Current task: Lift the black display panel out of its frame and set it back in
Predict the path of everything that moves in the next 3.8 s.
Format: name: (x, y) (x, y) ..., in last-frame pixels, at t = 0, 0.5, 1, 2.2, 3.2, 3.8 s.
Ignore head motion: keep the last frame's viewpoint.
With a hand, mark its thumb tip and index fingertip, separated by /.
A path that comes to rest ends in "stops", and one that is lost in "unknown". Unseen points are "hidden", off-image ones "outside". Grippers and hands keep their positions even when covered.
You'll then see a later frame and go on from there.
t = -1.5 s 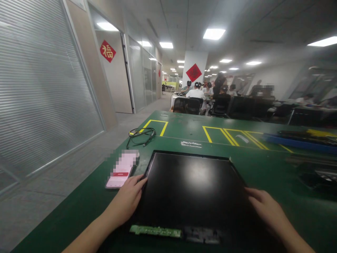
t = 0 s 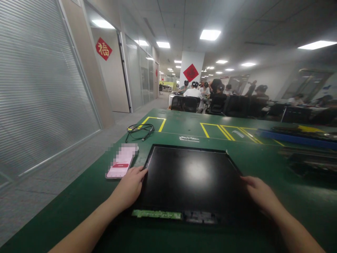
left hand: (139, 179)/(149, 171) (140, 177)/(148, 169) (141, 177)/(149, 167) (145, 172)/(144, 162) (151, 172)/(152, 171) (150, 174)/(149, 166)

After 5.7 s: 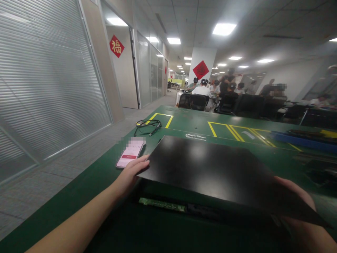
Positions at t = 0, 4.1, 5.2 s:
black display panel: (208, 169) (247, 161) (195, 167)
left hand: (153, 161)/(158, 156) (157, 168)/(160, 155) (142, 156)/(148, 142)
right hand: (273, 175)/(268, 181) (295, 186)/(304, 182) (254, 181)/(245, 175)

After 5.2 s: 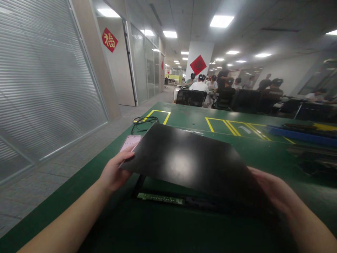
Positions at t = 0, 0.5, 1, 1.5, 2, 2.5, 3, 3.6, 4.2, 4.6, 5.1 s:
black display panel: (192, 162) (185, 157) (193, 162) (194, 164) stops
left hand: (138, 153)/(145, 139) (142, 154)/(147, 143) (151, 163)/(154, 150) (154, 166)/(158, 152) (153, 167)/(155, 151) (154, 167)/(156, 150) (154, 169)/(157, 151) (153, 169)/(157, 154) (155, 168)/(157, 155) (155, 170)/(156, 154) (155, 165)/(157, 153)
right hand: (249, 173)/(240, 168) (250, 168)/(245, 162) unknown

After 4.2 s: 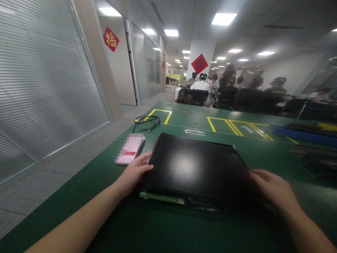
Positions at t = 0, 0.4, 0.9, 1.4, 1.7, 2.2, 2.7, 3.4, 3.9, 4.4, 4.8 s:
left hand: (157, 168)/(158, 154) (156, 169)/(158, 153) (157, 165)/(158, 152) (154, 168)/(155, 156) (154, 171)/(156, 160) (156, 171)/(154, 162) (156, 171)/(156, 161) (154, 190)/(162, 173) (150, 191)/(160, 179) stops

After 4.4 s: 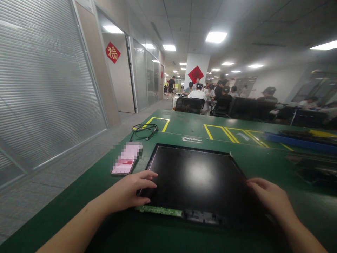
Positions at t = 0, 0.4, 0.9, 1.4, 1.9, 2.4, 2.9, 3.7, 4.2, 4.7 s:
left hand: (145, 202)/(156, 191) (146, 203)/(157, 190) (149, 180)/(153, 169) (144, 179)/(154, 170) (147, 172)/(151, 162) (152, 172)/(149, 161) (157, 179)/(155, 164) (155, 176)/(155, 161) (155, 174)/(155, 160) (154, 172)/(153, 159)

